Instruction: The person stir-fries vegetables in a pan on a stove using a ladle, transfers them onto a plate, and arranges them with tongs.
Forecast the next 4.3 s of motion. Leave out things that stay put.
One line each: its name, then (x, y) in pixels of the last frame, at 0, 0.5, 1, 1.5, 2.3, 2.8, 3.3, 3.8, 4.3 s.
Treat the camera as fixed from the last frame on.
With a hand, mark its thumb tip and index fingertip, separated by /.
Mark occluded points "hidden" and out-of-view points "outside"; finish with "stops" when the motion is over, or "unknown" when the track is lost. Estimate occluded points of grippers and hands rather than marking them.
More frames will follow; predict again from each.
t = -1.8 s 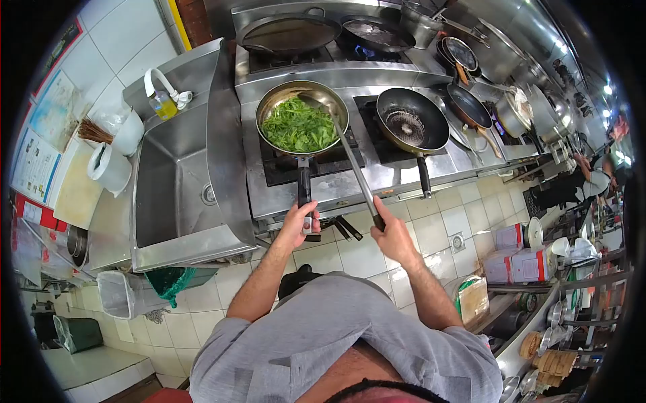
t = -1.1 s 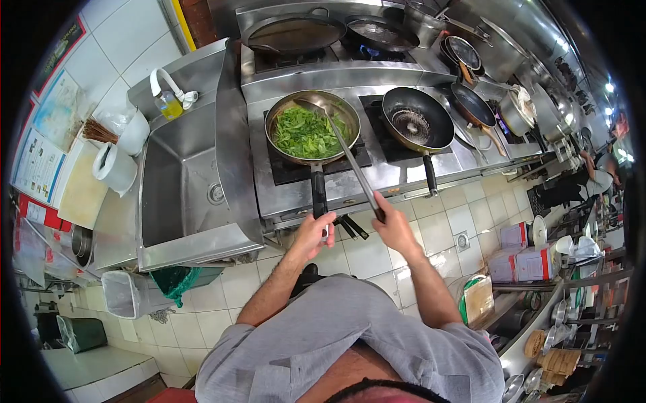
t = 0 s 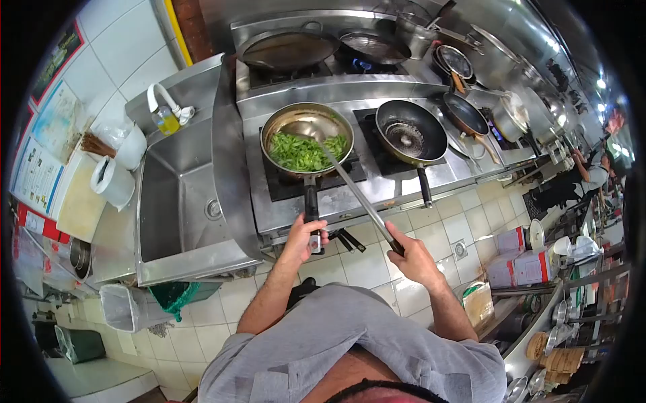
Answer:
long steel ladle with wooden grip: (349, 181) (341, 178) (332, 176) (339, 180) (332, 181) stops
chopped green leafy vegetables: (304, 152) (303, 153) (298, 152) (306, 140) (292, 144) stops
left hand: (324, 220)/(319, 217) (336, 224)/(332, 231) (340, 223)/(335, 225) (341, 225)/(337, 229) (304, 222)/(323, 224) (316, 321)/(310, 325) (325, 296)/(320, 299) (332, 308)/(327, 313) (334, 300)/(327, 303)
right hand: (392, 250)/(388, 220) (381, 238)/(376, 213) (369, 233)/(367, 205) (379, 242)/(378, 213) (426, 207)/(423, 209) (422, 193)/(419, 191) stops

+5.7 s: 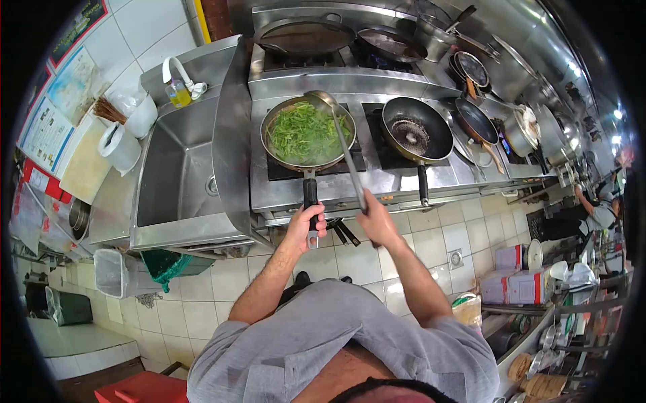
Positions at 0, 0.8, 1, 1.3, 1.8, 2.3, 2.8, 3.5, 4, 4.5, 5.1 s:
long steel ladle with wooden grip: (349, 161) (352, 163) (341, 174) (352, 180) (335, 180) (343, 177) (359, 165) (355, 170) (364, 174) (360, 168) (356, 176)
left hand: (320, 205)/(320, 205) (339, 211)/(335, 217) (328, 206)/(324, 210) (333, 210)/(329, 213) (337, 207)/(333, 212) (328, 197)/(325, 201) (328, 198)/(324, 203) (325, 199)/(321, 202) (323, 200)/(320, 202) (328, 200)/(323, 206) (328, 194)/(323, 198)
right hand: (361, 217)/(359, 198) (374, 222)/(374, 197) (365, 228)/(365, 202) (379, 237)/(377, 211) (364, 233)/(361, 204) (371, 227)/(366, 197) (376, 216)/(375, 188) (373, 224)/(375, 194) (414, 220)/(395, 195) (384, 233)/(385, 203) (375, 235)/(379, 227)

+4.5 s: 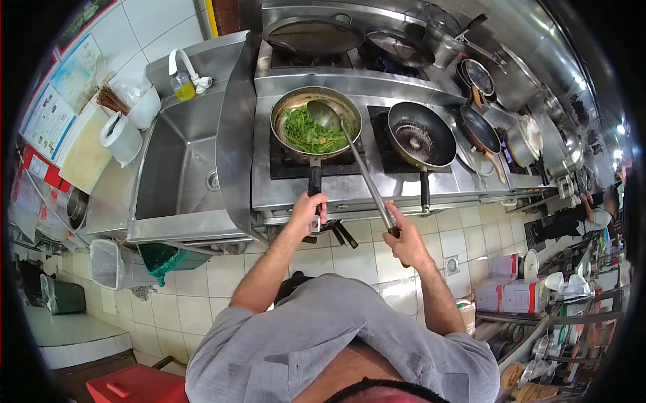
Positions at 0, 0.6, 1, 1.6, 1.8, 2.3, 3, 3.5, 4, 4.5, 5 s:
long steel ladle with wooden grip: (363, 171) (358, 179) (367, 171) (372, 170) (370, 175) (370, 176) (366, 182) (373, 165) (362, 173) (339, 167) (350, 172)
chopped green leafy vegetables: (312, 133) (310, 130) (328, 134) (325, 130) (323, 133) (329, 136) (326, 138) (320, 128) (315, 137) (321, 127) (320, 134)
left hand: (330, 202)/(325, 207) (330, 196)/(325, 200) (321, 125)/(320, 116) (318, 108)/(313, 105) (317, 102)/(315, 100) (325, 106)/(321, 104) (325, 111)/(312, 111) (312, 128)/(300, 131) (296, 131)/(288, 128) (285, 132)/(283, 128) (333, 195)/(328, 204)
right hand: (385, 238)/(387, 207) (375, 239)/(379, 231) (379, 246)/(380, 240) (379, 243)/(383, 239) (379, 249)/(381, 241) (378, 251)/(382, 248) (375, 254)/(380, 250) (383, 216)/(388, 206) (386, 226)/(387, 214) (362, 213)/(364, 202) (379, 215)/(377, 200)

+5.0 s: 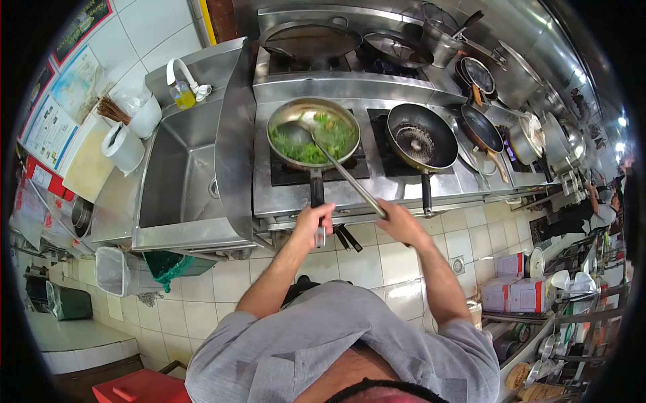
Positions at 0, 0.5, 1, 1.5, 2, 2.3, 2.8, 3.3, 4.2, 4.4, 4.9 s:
long steel ladle with wooden grip: (349, 178) (366, 171) (357, 182) (361, 179) (351, 170) (353, 187) (366, 171) (352, 165) (359, 170) (361, 187) (362, 171)
chopped green leafy vegetables: (318, 141) (313, 135) (312, 146) (308, 147) (309, 144) (303, 146) (306, 141) (311, 138) (302, 139) (317, 134) (307, 137)
left hand: (333, 202)/(328, 211) (330, 207)/(326, 213) (328, 204)/(322, 211) (340, 215)/(335, 223) (340, 210)/(334, 216) (336, 207)/(330, 212) (335, 202)/(331, 208) (289, 195)/(275, 179) (244, 167)/(241, 162) (245, 167)/(241, 163) (244, 170)/(242, 168)
right hand: (379, 220)/(377, 205) (385, 225)/(389, 203) (395, 234)/(389, 207) (387, 238)/(388, 211) (371, 217)/(372, 193) (390, 240)/(385, 213) (387, 222)/(386, 196) (369, 212)/(371, 187) (380, 220)/(380, 193) (396, 231)/(392, 204) (384, 220)/(381, 194)

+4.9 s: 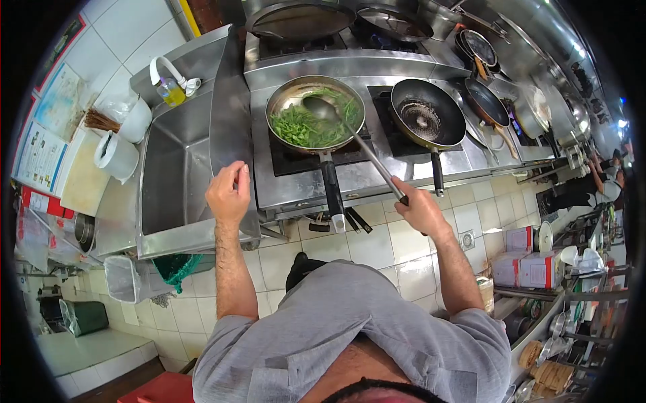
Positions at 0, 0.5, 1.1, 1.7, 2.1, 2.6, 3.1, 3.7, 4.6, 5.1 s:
steel frying pan with black handle: (316, 118) (316, 118) (316, 118) (316, 118) (316, 118) (316, 118) (316, 118) (316, 118) (316, 118) (336, 127)
long steel ladle with wooden grip: (371, 156) (329, 154) (357, 158) (330, 149) (342, 162) (342, 156) (325, 152) (344, 153) (345, 137) (390, 153)
chopped green leafy vegetables: (308, 124) (295, 119) (300, 120) (303, 115) (305, 130) (291, 129) (281, 125) (291, 120) (304, 125) (333, 131)
left hand: (244, 167)/(241, 165) (247, 173)/(244, 170) (245, 173)/(243, 170) (246, 174)/(243, 171) (246, 174)/(244, 172) (245, 181)/(244, 181) (245, 184)/(242, 181) (245, 179)/(245, 177) (334, 181)/(353, 191) (381, 180)/(379, 192)
right hand: (398, 207)/(393, 180) (358, 225)/(360, 193) (382, 215)/(381, 187) (357, 198)/(357, 171) (363, 220)/(365, 191) (377, 221)/(373, 188) (365, 208)/(357, 175) (380, 219)/(375, 187) (378, 187)/(374, 156) (421, 198)/(411, 171)

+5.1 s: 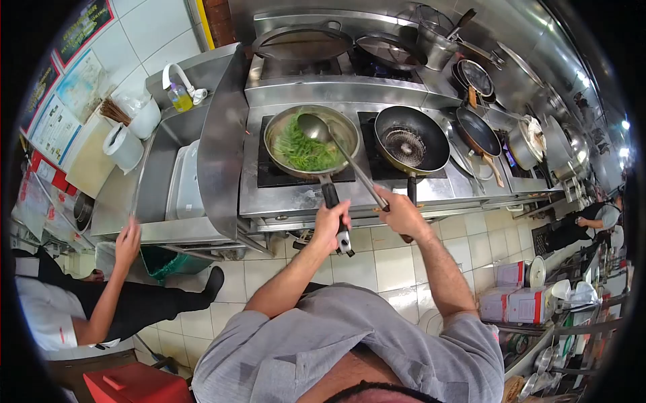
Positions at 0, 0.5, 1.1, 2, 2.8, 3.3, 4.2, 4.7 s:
steel frying pan with black handle: (312, 145) (308, 136) (303, 133) (302, 134) (300, 135) (300, 135) (300, 135) (298, 143)
long steel ladle with wooden grip: (356, 170) (344, 172) (350, 173) (342, 185) (327, 171) (332, 180) (319, 165) (323, 168)
left hand: (346, 197)/(344, 208) (332, 200)/(327, 206) (314, 198)/(310, 201) (299, 194)/(305, 199) (251, 288)/(251, 294) (268, 267)/(266, 267) (282, 259)/(282, 261) (316, 215)/(311, 227)
right hand: (383, 216)/(376, 189) (376, 222)/(372, 196) (398, 220)/(381, 196) (366, 230)/(363, 202) (349, 218)/(349, 189) (366, 229)/(361, 198) (342, 213)/(341, 185) (354, 216)/(347, 189)

